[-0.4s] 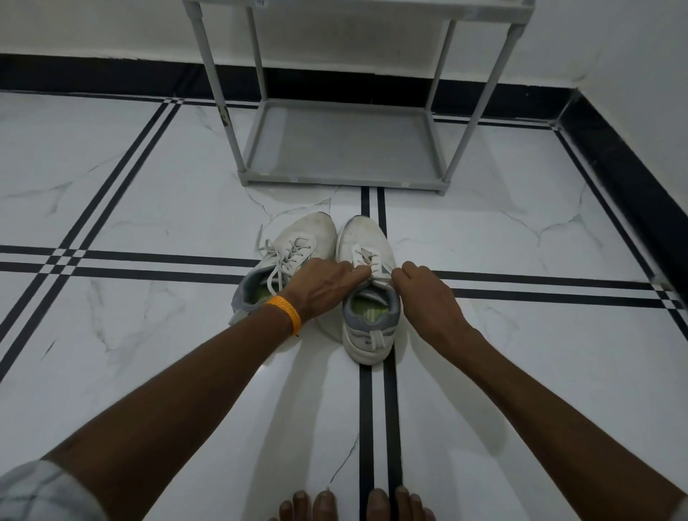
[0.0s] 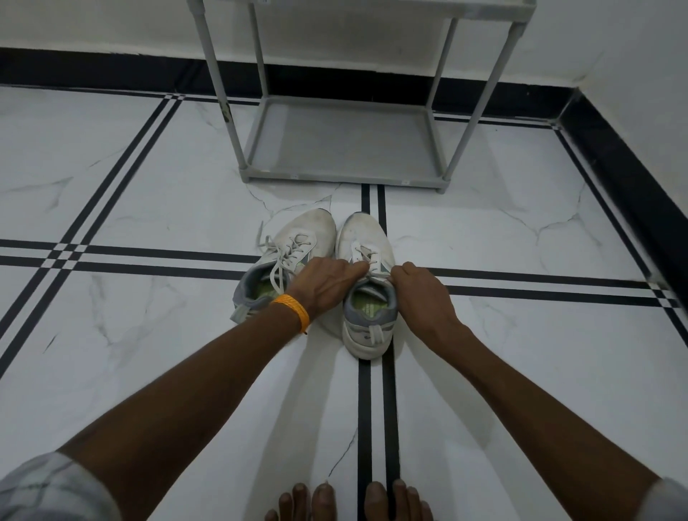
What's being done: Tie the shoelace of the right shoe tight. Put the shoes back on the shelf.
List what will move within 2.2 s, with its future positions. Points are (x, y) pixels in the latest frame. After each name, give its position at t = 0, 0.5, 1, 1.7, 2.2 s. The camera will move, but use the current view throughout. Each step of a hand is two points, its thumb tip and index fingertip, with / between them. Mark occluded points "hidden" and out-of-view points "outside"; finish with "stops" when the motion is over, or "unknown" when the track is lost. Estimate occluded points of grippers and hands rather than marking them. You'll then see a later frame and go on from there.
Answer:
white sneaker: (289, 258) (287, 271) (320, 254) outside outside
white sneaker: (368, 281) (367, 281) (377, 254) outside outside
left hand: (362, 278)/(358, 267) (278, 278)/(268, 250) (304, 260)/(300, 240) outside outside
right hand: (398, 290)/(397, 286) (372, 292)/(389, 278) (397, 264)/(396, 253) outside outside

